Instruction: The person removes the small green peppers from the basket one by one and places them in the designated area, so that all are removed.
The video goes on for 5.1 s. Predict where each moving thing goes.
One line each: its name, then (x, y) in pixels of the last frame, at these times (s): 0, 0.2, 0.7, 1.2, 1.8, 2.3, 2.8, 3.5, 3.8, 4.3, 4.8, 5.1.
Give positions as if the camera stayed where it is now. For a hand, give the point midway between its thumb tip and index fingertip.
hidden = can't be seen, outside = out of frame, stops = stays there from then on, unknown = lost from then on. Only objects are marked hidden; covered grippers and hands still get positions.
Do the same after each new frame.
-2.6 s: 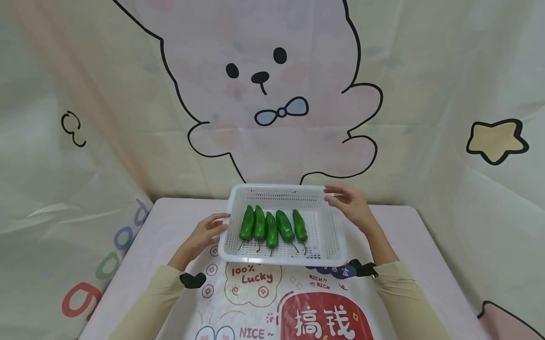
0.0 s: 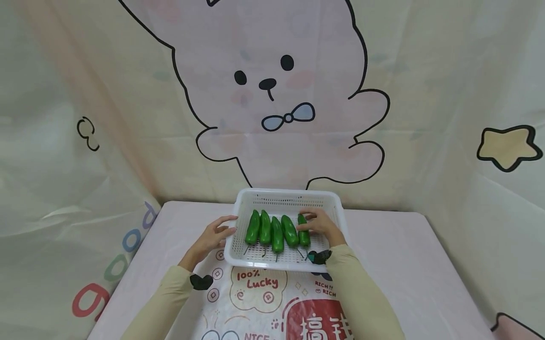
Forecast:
small green pepper: (304, 231) (303, 229) (301, 223) (295, 214) (298, 209) (311, 210) (328, 209) (359, 211) (370, 211) (367, 222) (363, 227) (359, 228)
right hand: (302, 221) (302, 219) (301, 212) (297, 202) (301, 198) (313, 197) (331, 198) (365, 200) (377, 201) (373, 213) (367, 218) (362, 220)

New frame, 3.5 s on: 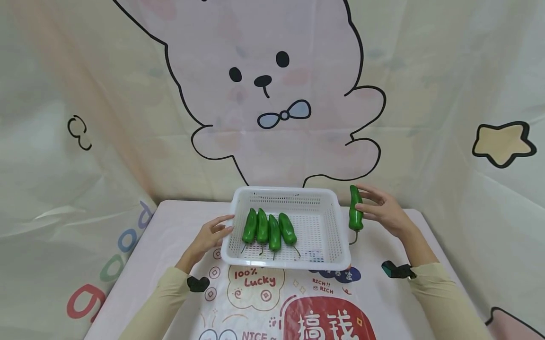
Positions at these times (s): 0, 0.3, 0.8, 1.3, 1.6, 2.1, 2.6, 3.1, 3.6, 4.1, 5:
small green pepper: (355, 209) (367, 209) (364, 219) (359, 225) (355, 226) stops
right hand: (362, 197) (373, 199) (369, 210) (363, 215) (359, 217) (356, 219) (359, 219) (368, 215) (362, 207) (346, 197) (313, 193)

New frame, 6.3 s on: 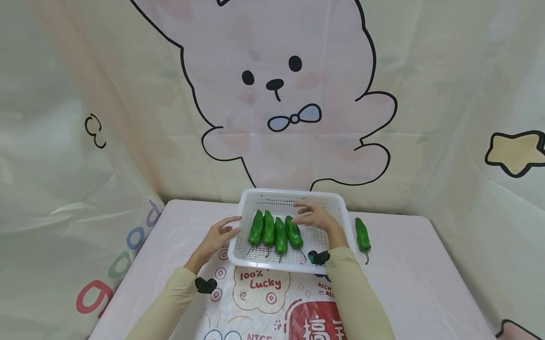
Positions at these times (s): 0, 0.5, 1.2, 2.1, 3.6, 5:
small green pepper: (294, 231) (294, 231) (293, 233) (291, 223) (307, 199) (378, 216)
right hand: (297, 214) (294, 221) (291, 225) (292, 214) (312, 188) (386, 206)

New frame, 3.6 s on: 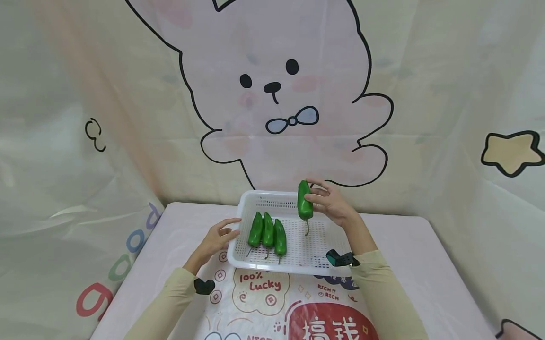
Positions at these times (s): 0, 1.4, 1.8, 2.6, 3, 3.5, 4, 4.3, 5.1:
small green pepper: (305, 200) (376, 217) (393, 228) (387, 237) (381, 238) (378, 237) stops
right hand: (310, 190) (384, 207) (399, 219) (391, 230) (385, 231) (384, 229) (381, 229) (380, 230) (393, 226)

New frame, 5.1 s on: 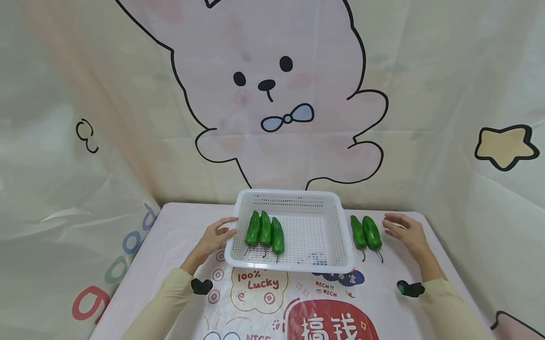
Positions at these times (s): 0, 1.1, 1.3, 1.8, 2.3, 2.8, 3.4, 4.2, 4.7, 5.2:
right hand: (389, 222) (355, 199) (345, 195) (326, 189) (310, 193) (302, 199) (289, 210) (280, 225) (276, 227) (277, 228)

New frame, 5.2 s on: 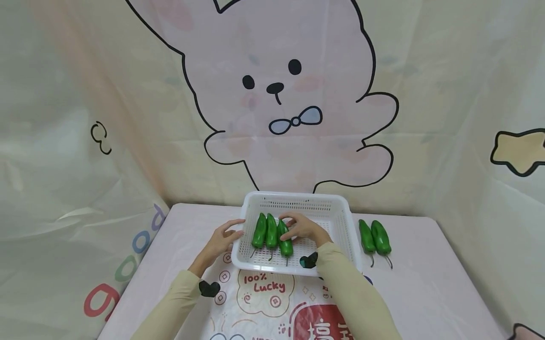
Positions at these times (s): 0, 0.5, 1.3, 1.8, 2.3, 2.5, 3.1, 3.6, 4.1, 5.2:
small green pepper: (285, 238) (285, 235) (286, 222) (292, 214) (301, 211) (307, 212) (327, 215) (348, 218) (369, 223) (405, 233)
right hand: (283, 230) (285, 227) (289, 212) (297, 202) (306, 199) (312, 199) (333, 201) (356, 205) (377, 211) (413, 226)

